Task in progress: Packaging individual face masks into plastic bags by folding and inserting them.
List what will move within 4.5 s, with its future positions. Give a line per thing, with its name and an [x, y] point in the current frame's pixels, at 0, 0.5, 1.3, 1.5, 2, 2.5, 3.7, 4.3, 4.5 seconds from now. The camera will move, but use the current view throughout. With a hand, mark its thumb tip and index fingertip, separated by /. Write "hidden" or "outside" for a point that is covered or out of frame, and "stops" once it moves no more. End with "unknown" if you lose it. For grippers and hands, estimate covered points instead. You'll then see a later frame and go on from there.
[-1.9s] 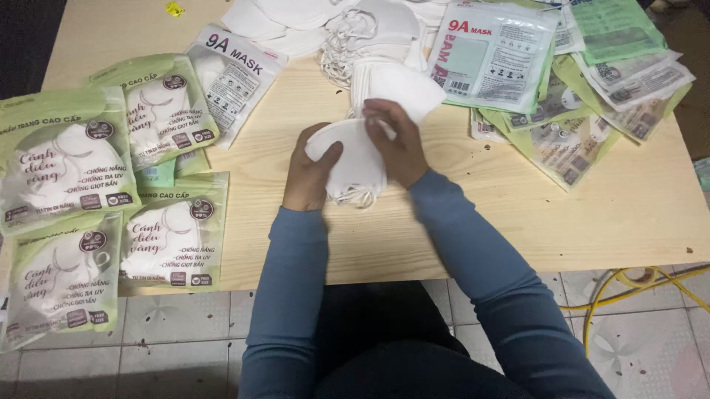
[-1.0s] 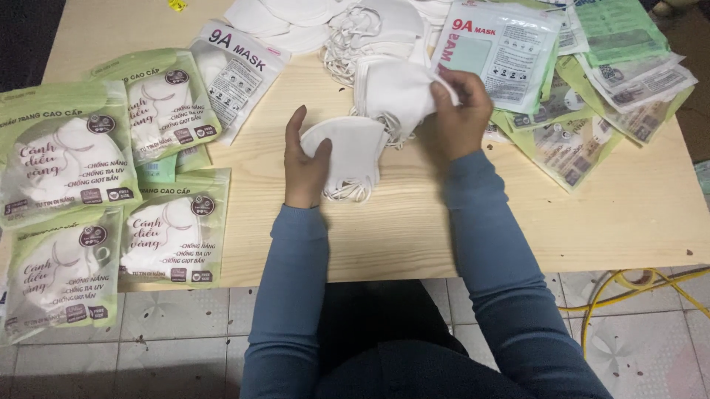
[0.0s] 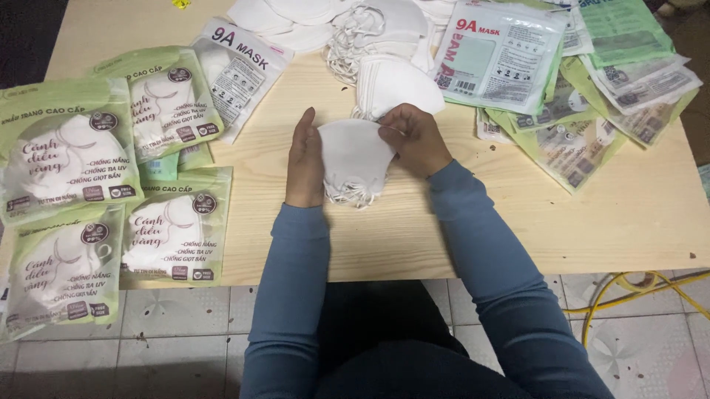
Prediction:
white folded face mask: hidden [402, 85] [402, 89] [400, 91] [398, 117] [357, 156] hidden hidden hidden
white folded face mask: hidden hidden hidden hidden hidden [401, 83] [364, 143] [359, 155] hidden
left hand: [311, 133]/[310, 112] [305, 129]/[309, 111] [329, 135]/[308, 110] [325, 135]/[303, 111] [320, 137]/[304, 113] [331, 137]/[307, 109] [317, 133]/[305, 114] [338, 145]/[311, 105] [339, 144]/[311, 105]
right hand: [382, 131]/[382, 123] [383, 124]/[385, 118] [420, 112]/[438, 78] [435, 85]/[438, 83] [424, 95]/[430, 90] [383, 117]/[380, 117] [391, 124]/[389, 120] [408, 114]/[434, 76] [413, 117]/[431, 81]

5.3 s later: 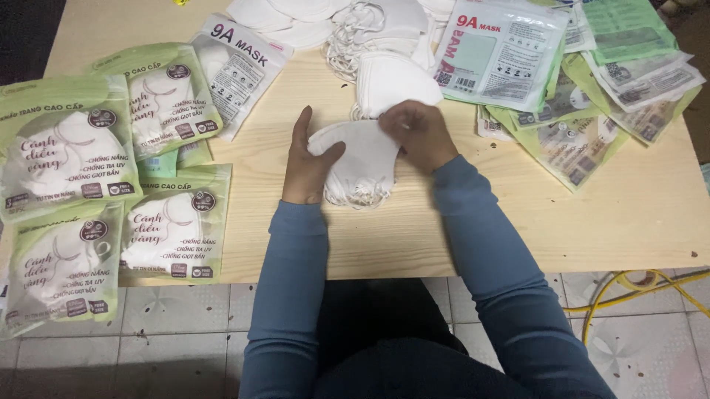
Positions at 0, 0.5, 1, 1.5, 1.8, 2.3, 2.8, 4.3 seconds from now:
stack of white face masks: [357, 164] [358, 165] [357, 164] [349, 170] [357, 192] [374, 188] [382, 202] [352, 168]
white folded face mask: [399, 82] [399, 86] [394, 97] [354, 154] hidden hidden hidden hidden
left hand: [343, 143]/[305, 106] [346, 151]/[316, 101] [324, 126]/[307, 113] [327, 149]/[295, 121] [314, 157]/[348, 158] [318, 182]/[352, 160] [338, 186]/[355, 169] [318, 119]/[342, 129]
right hand: [383, 118]/[384, 114] [419, 111]/[436, 78] [421, 82]/[427, 73] [382, 178]/[360, 133] [381, 188]/[378, 168] [377, 211]/[381, 166] [389, 208]/[383, 178] [368, 178]/[367, 145]

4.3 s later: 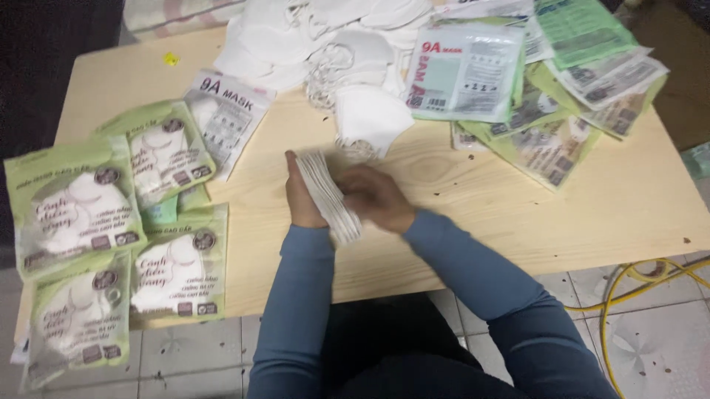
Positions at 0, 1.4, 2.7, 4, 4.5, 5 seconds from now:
stack of white face masks: [328, 197] [340, 210] [342, 208] [340, 202] stops
left hand: [292, 157]/[317, 162] [307, 154]/[329, 172] [307, 159]/[328, 168] [303, 158]/[327, 161] stops
right hand: [342, 205]/[338, 175] [351, 181]/[345, 179] [346, 195]/[340, 173] stops

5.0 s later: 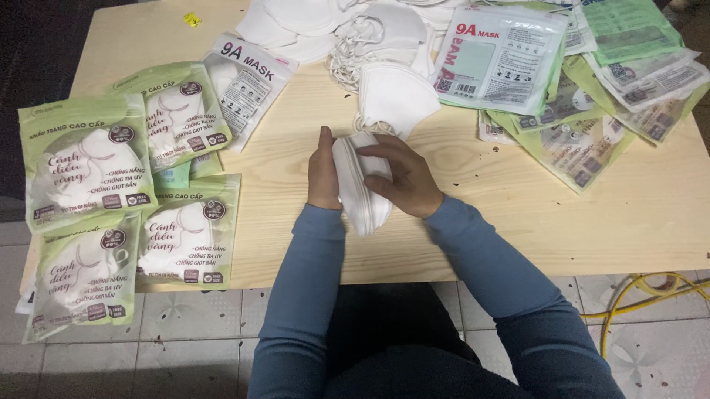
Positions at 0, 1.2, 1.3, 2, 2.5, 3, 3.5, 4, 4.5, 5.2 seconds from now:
stack of white face masks: [362, 183] [361, 180] [362, 181] [362, 179] [366, 176] [437, 89] [342, 146] [288, 162] [280, 160] [280, 161]
plastic bag with red 9A MASK print: [500, 59] [500, 59] [500, 59] [500, 59] [500, 59] [500, 59] [500, 59] [500, 59] [500, 59] [520, 68]
white folded face mask: hidden hidden hidden hidden hidden [402, 179] [402, 179] [378, 172] [408, 87] [413, 81]
left hand: [325, 132]/[346, 140] [326, 129]/[349, 138] [326, 130]/[349, 138] [326, 133]/[345, 145] [330, 127]/[346, 138] [333, 132]/[334, 134] [360, 164]/[335, 144] [306, 185]/[291, 160] [302, 193]/[295, 172] [301, 194]/[294, 173]
right hand: [366, 177]/[362, 149] [367, 177]/[362, 151] [366, 177]/[362, 152] [366, 178]/[361, 150] [366, 184]/[375, 120] [456, 114]/[477, 98] [381, 166]/[392, 131] [378, 185]/[378, 178] [428, 104]/[429, 74] [542, 86]/[536, 88]

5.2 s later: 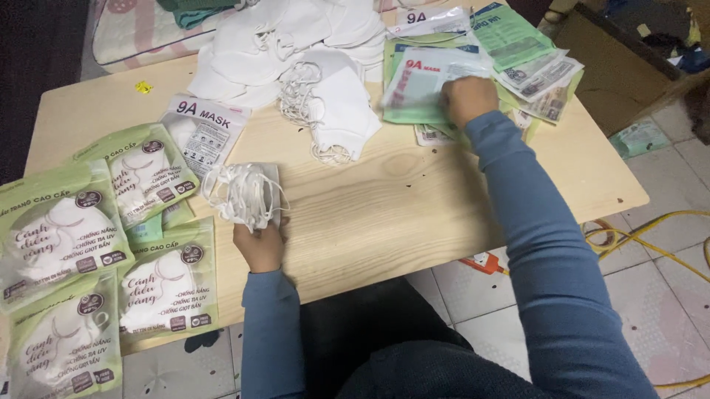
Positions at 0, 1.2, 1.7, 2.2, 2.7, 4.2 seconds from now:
stack of white face masks: [246, 195] [395, 204] [436, 174] [434, 177] [361, 216] [321, 246]
plastic bag with red 9A MASK print: [435, 84] [309, 186] [303, 189] [305, 207] [304, 222] [331, 252]
left hand: [271, 221]/[260, 203] [332, 235]/[322, 202] [381, 183]/[341, 147] [336, 223]/[332, 205] [343, 224]/[341, 217] [310, 263]/[280, 241]
right hand: [452, 94]/[449, 97] [392, 210]/[384, 177] [430, 179]/[445, 157] [425, 183]/[437, 161] [363, 219]/[359, 201] [336, 225]/[331, 213]

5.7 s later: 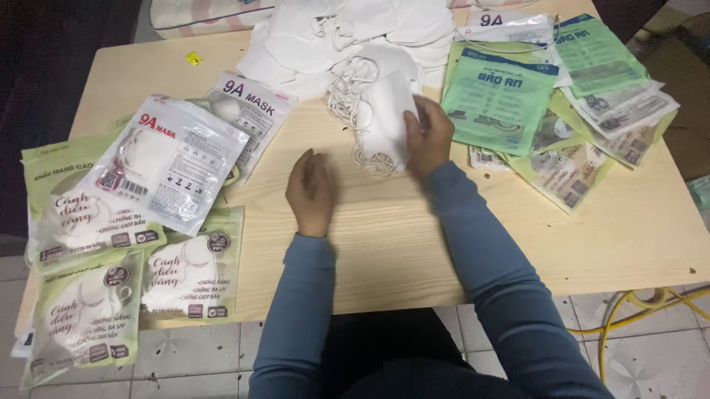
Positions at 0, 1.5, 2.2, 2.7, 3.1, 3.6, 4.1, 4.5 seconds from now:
white folded face mask: [386, 116] [337, 181] [345, 192] [351, 187] [344, 183] [331, 184] [347, 188] [347, 182]
white folded face mask: hidden [382, 131] [357, 183] [356, 180] [346, 178] hidden hidden hidden
white folded face mask: hidden hidden [386, 124] [386, 124] [385, 131] [361, 169] [351, 180] [349, 175]
left hand: [319, 167]/[308, 153] [311, 172]/[318, 167] [325, 169]/[336, 162] [325, 170]/[331, 160] [316, 169]/[321, 162] [310, 170]/[317, 162] [322, 167]/[329, 158] [316, 166]/[323, 157]
right hand: [406, 113]/[413, 99] [395, 130]/[403, 119] [364, 168]/[367, 164] [398, 140]/[407, 114] [407, 127]/[408, 122] [377, 150]/[379, 145] [368, 152]/[368, 146] [403, 144]/[416, 108]

